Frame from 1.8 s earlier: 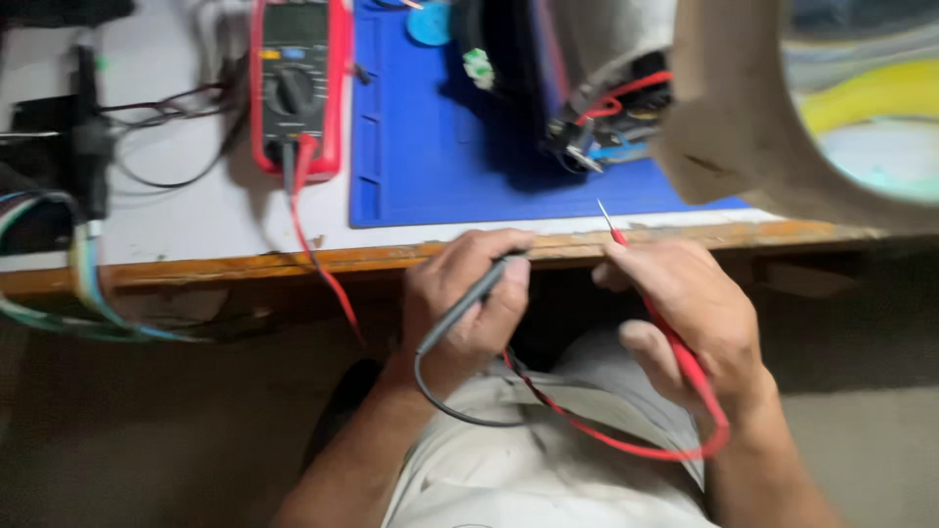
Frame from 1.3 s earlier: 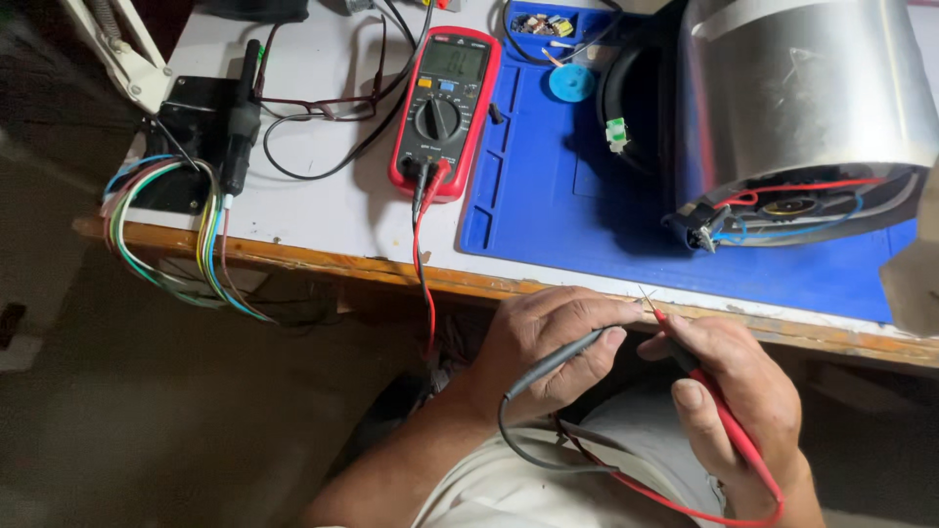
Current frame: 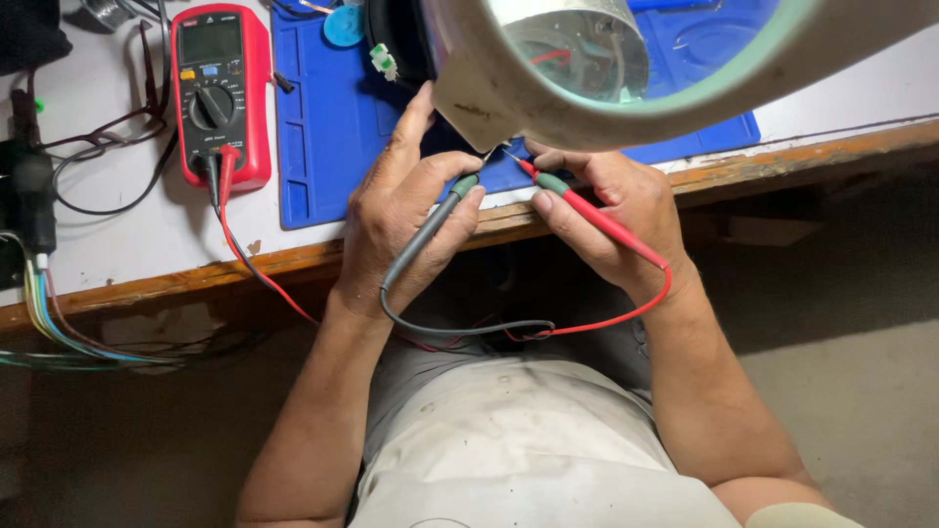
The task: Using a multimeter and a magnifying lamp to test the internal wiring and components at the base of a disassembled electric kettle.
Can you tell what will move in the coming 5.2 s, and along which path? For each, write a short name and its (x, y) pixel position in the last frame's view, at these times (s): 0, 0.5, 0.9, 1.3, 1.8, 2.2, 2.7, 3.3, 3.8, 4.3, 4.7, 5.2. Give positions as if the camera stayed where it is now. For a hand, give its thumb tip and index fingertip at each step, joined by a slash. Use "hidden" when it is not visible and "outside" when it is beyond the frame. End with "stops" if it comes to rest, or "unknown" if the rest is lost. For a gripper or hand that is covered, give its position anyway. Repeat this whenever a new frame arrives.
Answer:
black multimeter probe: (433, 223) (388, 251) (381, 260) (402, 222) (388, 249) (426, 228) (444, 230) (444, 221) (450, 223) (440, 240) (414, 273) (409, 280)
red multimeter probe: (590, 213) (601, 217) (637, 228) (673, 243) (604, 227) (593, 204) (584, 211) (591, 209) (591, 212) (606, 232) (620, 258) (621, 267)
left hand: (476, 197)/(479, 176) (430, 213)/(416, 190) (418, 218)/(404, 195) (411, 212)/(410, 200) (434, 213)/(424, 187) (474, 190)/(470, 173) (487, 194)/(480, 173) (489, 188)/(480, 167) (490, 190)/(471, 190) (483, 205)/(468, 216) (450, 227)/(421, 177) (478, 230)/(462, 219)
right hand: (539, 209)/(537, 174) (563, 216)/(554, 176) (613, 242)/(593, 200) (699, 231)/(665, 217) (562, 221)/(571, 192) (542, 200)/(532, 171) (533, 205)/(538, 167) (537, 198)/(536, 159) (536, 191)/(551, 201) (548, 182)/(543, 172) (540, 202)/(534, 196) (537, 209)/(533, 208)

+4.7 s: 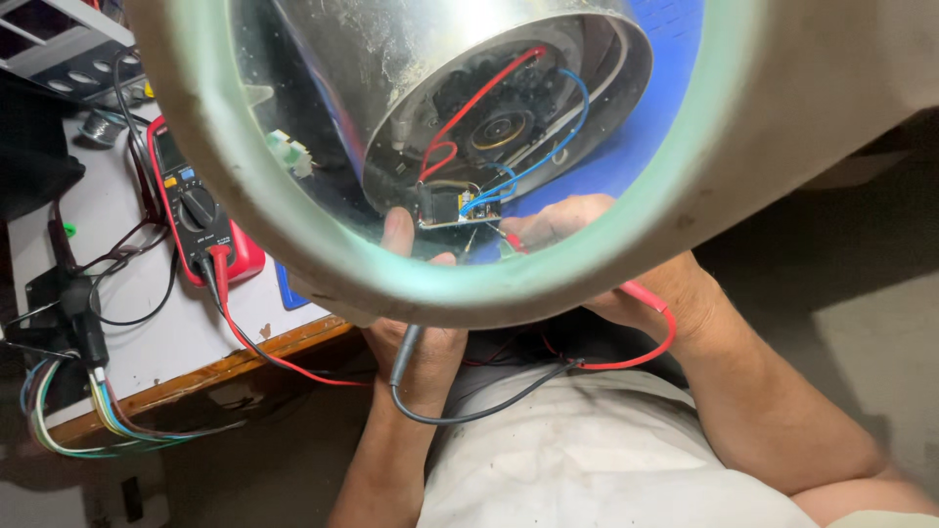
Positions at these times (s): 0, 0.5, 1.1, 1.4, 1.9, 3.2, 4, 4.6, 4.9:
black multimeter probe: (415, 331) (412, 339) (412, 338) (414, 337) (435, 294) (434, 304) stops
red multimeter probe: (628, 289) (633, 295) (643, 296) (655, 299) (627, 261) (673, 288) (676, 289) (670, 286) (667, 289)
left hand: (446, 272)/(401, 234) (477, 268)/(454, 266) (450, 260)/(432, 262) (465, 262)/(429, 260) (438, 273)/(436, 279) (458, 253)/(454, 234) (439, 255)/(444, 244) (442, 262)/(446, 269) (440, 264)/(444, 272)
right hand: (526, 243)/(522, 233) (527, 247)/(525, 243) (534, 273)/(533, 273) (531, 285)/(533, 286) (530, 257)/(520, 237) (529, 250)/(505, 241) (521, 257)/(504, 257) (532, 254)/(519, 265) (533, 252)/(521, 260)

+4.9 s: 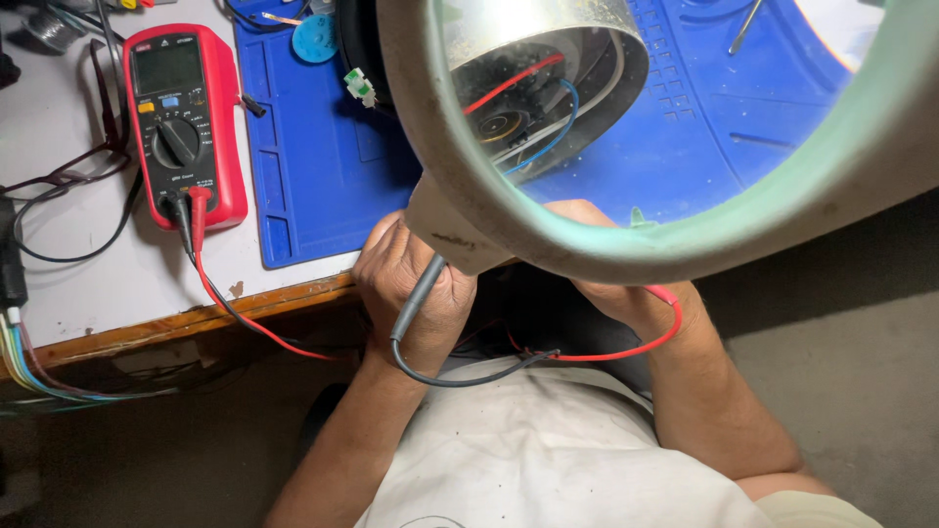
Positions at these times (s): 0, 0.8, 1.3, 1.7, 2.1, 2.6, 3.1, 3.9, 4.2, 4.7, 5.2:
black multimeter probe: (430, 276) (450, 259) (447, 260) (449, 258) (450, 256) (452, 257) (468, 263) (476, 266) (461, 273) (440, 258) (447, 247)
red multimeter probe: (653, 290) (644, 275) (635, 271) (655, 276) (649, 274) (637, 278) (610, 237) (631, 228) (616, 251) stops
left hand: (442, 239)/(443, 247) (473, 226)/(471, 200) (480, 230)/(474, 199) (482, 226)/(473, 200) (475, 224)/(473, 197) (479, 223)/(473, 201) (499, 224)/(474, 206) (491, 210)/(472, 207) (496, 227)/(486, 206) (489, 225)/(475, 205) (506, 223)/(474, 234)
right hand: (534, 240)/(519, 247) (547, 217)/(553, 144) (560, 222)/(562, 161) (575, 215)/(575, 182) (577, 213)/(575, 183) (589, 242)/(580, 201) (571, 236)/(564, 199) (590, 219)/(592, 191) (570, 243)/(564, 207) (559, 233)/(565, 234) (554, 214)/(545, 195)

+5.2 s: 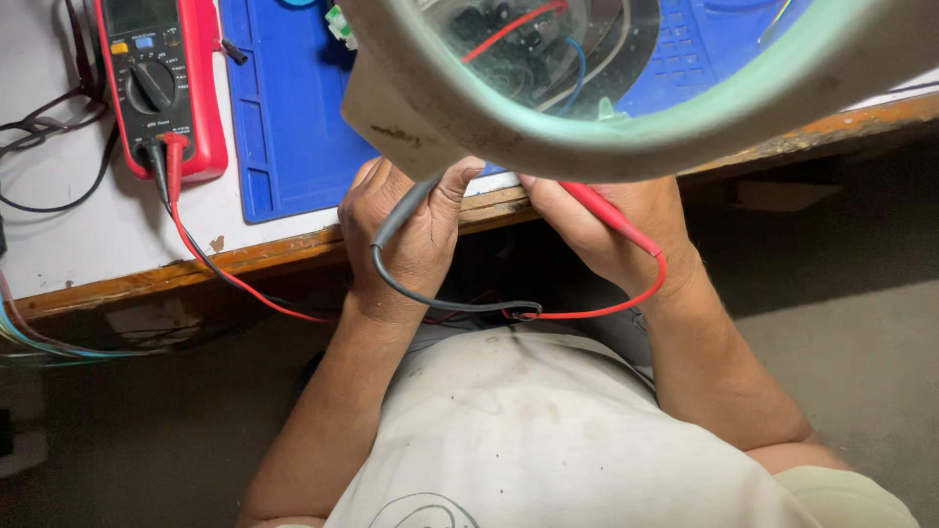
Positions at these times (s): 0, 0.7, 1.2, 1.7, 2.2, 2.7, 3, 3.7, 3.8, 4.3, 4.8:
black multimeter probe: (414, 198) (417, 202) (436, 238) (452, 245) (454, 250) (454, 249) (442, 255) (454, 261) (453, 261) (448, 244) (457, 250)
red multimeter probe: (590, 201) (590, 186) (589, 187) (584, 189) (582, 194) (583, 198) (577, 191) (616, 214) (611, 207) (594, 205) (591, 198)
left hand: (475, 173)/(444, 187) (475, 171)/(458, 171) (479, 205)/(470, 192) (475, 195)/(482, 192) (473, 197)/(483, 196) (469, 197)/(481, 194) (458, 202)/(472, 188) (470, 209)/(487, 200) (469, 205)/(484, 199) (484, 201)/(475, 186) (487, 206)/(490, 194)
right hand: (521, 160)/(515, 141) (531, 171)/(552, 198) (524, 170)/(527, 143) (524, 173)/(524, 148) (524, 179)/(522, 147) (525, 182)/(524, 168) (521, 175)/(509, 139) (547, 181)/(547, 156) (536, 166)/(542, 177) (533, 180)/(527, 164) (524, 171)/(521, 147)

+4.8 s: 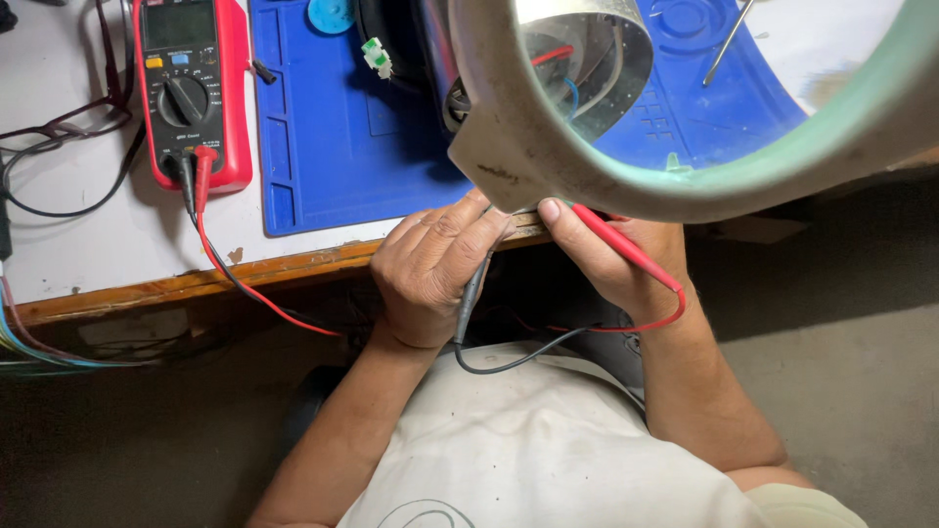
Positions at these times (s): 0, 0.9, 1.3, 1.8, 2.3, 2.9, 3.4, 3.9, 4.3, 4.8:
black multimeter probe: (477, 276) (478, 283) (482, 284) (487, 286) (437, 285) (433, 171) (450, 174) (477, 193) (466, 189) (461, 190)
red multimeter probe: (605, 232) (603, 226) (604, 222) (611, 219) (606, 240) (600, 231) (586, 229) (577, 234) (577, 205) (585, 229)
left hand: (507, 235)/(510, 224) (507, 244)/(512, 224) (499, 241)/(513, 225) (499, 238)/(517, 226) (487, 262)/(478, 231) (457, 176)/(429, 134) (494, 172)/(454, 134) (506, 181)/(485, 152) (498, 170)/(480, 158) (483, 165)/(474, 145)
right hand: (543, 204)/(540, 181) (541, 198)/(535, 186) (553, 207)/(551, 172) (562, 208)/(560, 172) (559, 225)/(548, 196) (554, 198)/(545, 160) (531, 216)/(538, 168) (526, 224)/(536, 172) (532, 196)/(545, 132) (527, 220)/(535, 184)

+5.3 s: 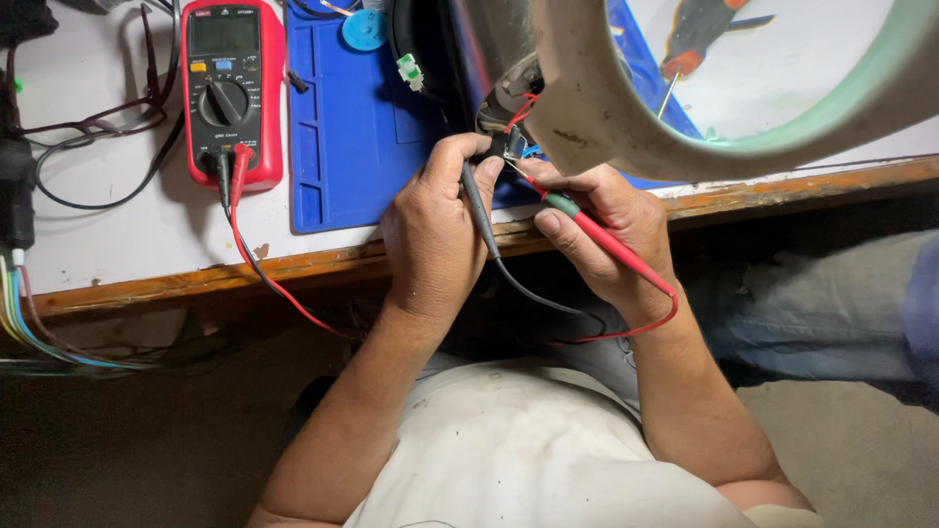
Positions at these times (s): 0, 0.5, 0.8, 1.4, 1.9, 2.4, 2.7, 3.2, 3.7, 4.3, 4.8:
black multimeter probe: (474, 194) (475, 192) (472, 189) (475, 171) (476, 186) (453, 173) (444, 170) (443, 171) (405, 200) (390, 177) (391, 176)
red multimeter probe: (594, 232) (601, 221) (620, 218) (625, 200) (667, 191) (614, 198) (612, 197) (625, 181) (634, 182) stops
small wired circuit board: (512, 145) (511, 143) (516, 146) (518, 137) (519, 135) (511, 126) stops
left hand: (498, 169)/(490, 153) (498, 169)/(488, 151) (513, 165)/(496, 161) (514, 154)/(501, 149) (510, 164)/(495, 153) (502, 144)/(490, 147) (493, 142)/(486, 147) (482, 148)/(479, 141) (447, 187)/(443, 127) (438, 159)/(453, 135) (441, 156)/(457, 132)
right hand: (536, 217)/(540, 186) (547, 207)/(543, 174) (563, 195)/(548, 172) (566, 178)/(556, 147) (574, 158)/(563, 152) (540, 173)/(548, 157) (530, 162)/(540, 151) (533, 149)/(532, 133) (535, 146)/(537, 132) (541, 140)/(539, 130) (543, 142)/(543, 126)

